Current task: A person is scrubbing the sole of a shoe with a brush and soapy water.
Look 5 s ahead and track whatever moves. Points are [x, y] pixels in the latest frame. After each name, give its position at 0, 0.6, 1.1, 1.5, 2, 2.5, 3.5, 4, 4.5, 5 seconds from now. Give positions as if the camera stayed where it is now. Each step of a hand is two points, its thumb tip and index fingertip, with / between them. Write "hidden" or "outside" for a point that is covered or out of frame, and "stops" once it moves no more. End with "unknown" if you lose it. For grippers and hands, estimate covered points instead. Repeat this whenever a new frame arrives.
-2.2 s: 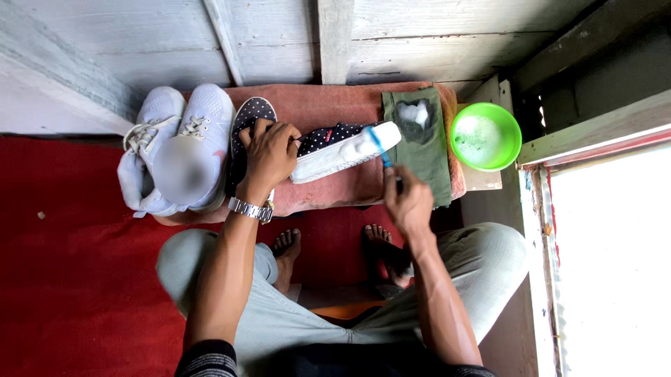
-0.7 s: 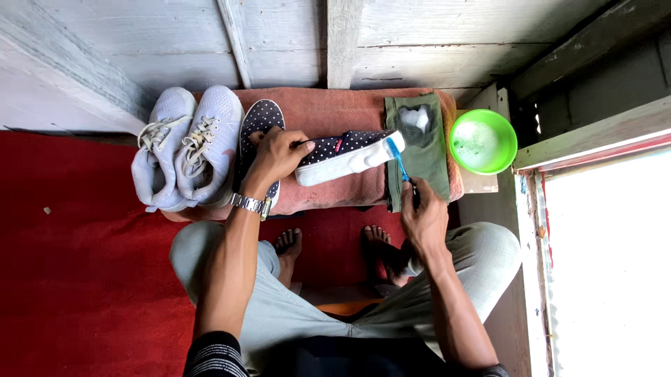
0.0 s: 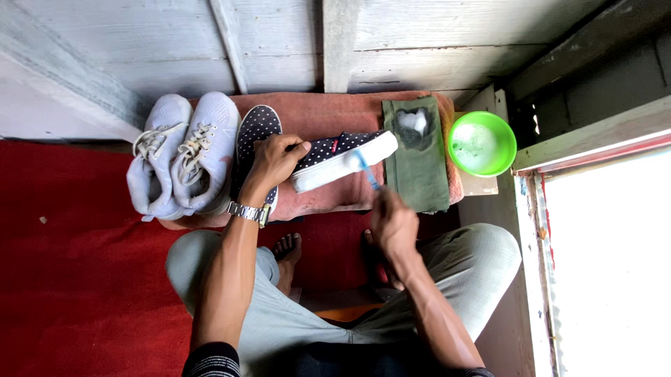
blue toothbrush: [372, 179] [391, 171] [377, 180] [413, 160] [386, 175] [351, 187] [438, 142] [430, 140] [431, 156] [432, 180]
right hand: [376, 200]/[375, 193] [391, 188]/[391, 182] [381, 199]/[380, 188] [415, 174]/[408, 174] [389, 189]/[387, 187] [357, 202]/[356, 197] [438, 160]/[429, 158] [429, 156]/[429, 154] [431, 179]/[435, 177] [431, 197]/[436, 195]

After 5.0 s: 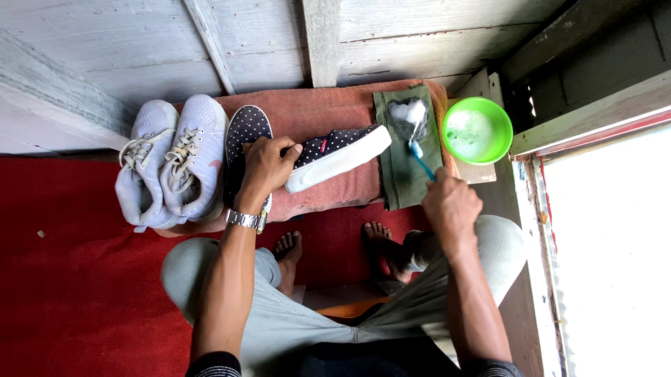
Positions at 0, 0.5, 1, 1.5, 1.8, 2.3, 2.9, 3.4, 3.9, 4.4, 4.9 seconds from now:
blue toothbrush: [429, 171] [479, 141] [475, 149] [477, 146] [462, 153] [458, 155] [399, 153] [380, 163] [394, 153] [399, 152] [387, 159]
right hand: [428, 188]/[433, 185] [485, 152]/[485, 156] [483, 159]/[478, 162] [479, 165]/[477, 163] [467, 171]/[462, 171] [463, 170]/[461, 169] [411, 159]/[414, 159] [393, 162]/[390, 166] [405, 158]/[406, 160] [409, 157]/[411, 157] [395, 164]/[395, 165]

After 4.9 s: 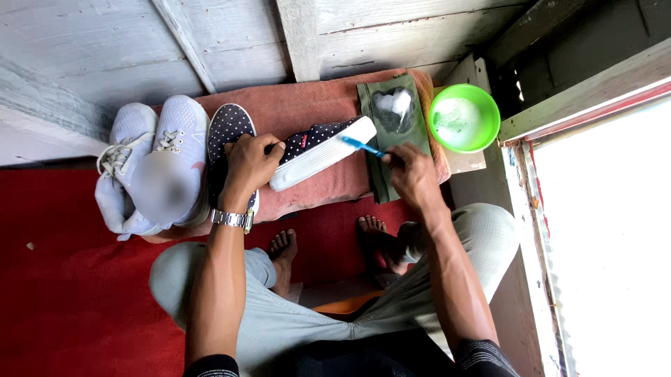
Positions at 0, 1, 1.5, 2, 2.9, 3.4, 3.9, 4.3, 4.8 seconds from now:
blue toothbrush: [373, 151] [392, 140] [381, 145] [375, 149] [383, 143] [378, 146] [379, 145] stops
right hand: [382, 156]/[382, 157] [403, 148]/[402, 154] [391, 152]/[390, 154] [384, 159]/[383, 159] [391, 155]/[391, 157] [387, 158]/[385, 161] [385, 156]/[383, 160] [386, 156]/[384, 161] [390, 156]/[387, 163]

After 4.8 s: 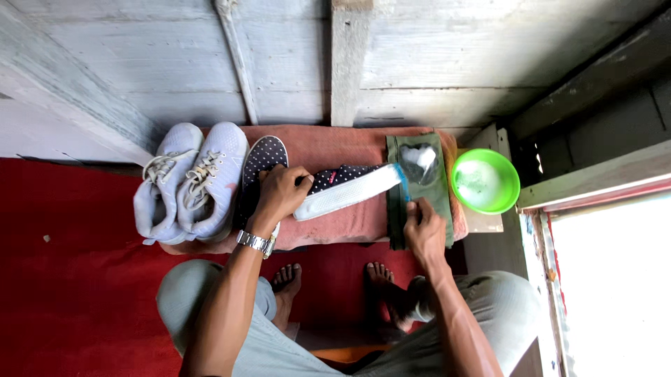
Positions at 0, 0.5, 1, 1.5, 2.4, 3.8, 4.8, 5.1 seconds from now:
blue toothbrush: [407, 194] [407, 192] [404, 195] [404, 193] [402, 195] [393, 195] [399, 195] [399, 196]

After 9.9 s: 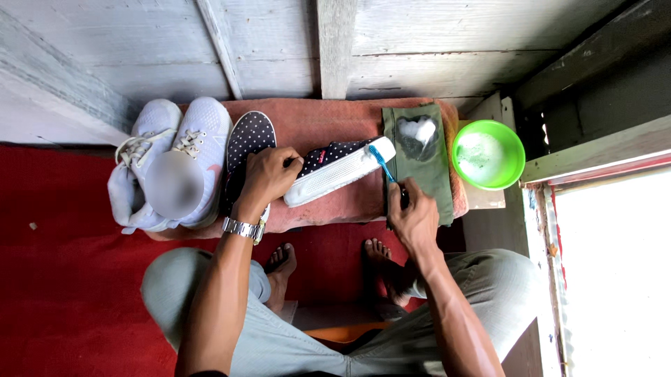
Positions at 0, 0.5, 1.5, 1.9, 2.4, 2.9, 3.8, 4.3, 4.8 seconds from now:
blue toothbrush: [388, 174] [400, 169] [385, 173] [398, 169] [388, 173] [404, 166] [402, 166] [397, 165] [389, 171]
right hand: [394, 191]/[395, 195] [402, 186]/[401, 190] [392, 188]/[389, 193] [399, 184]/[399, 188] [392, 188]/[392, 193] [406, 179]/[405, 183] [406, 178]/[404, 184] [400, 180]/[399, 185] [390, 187]/[392, 191]

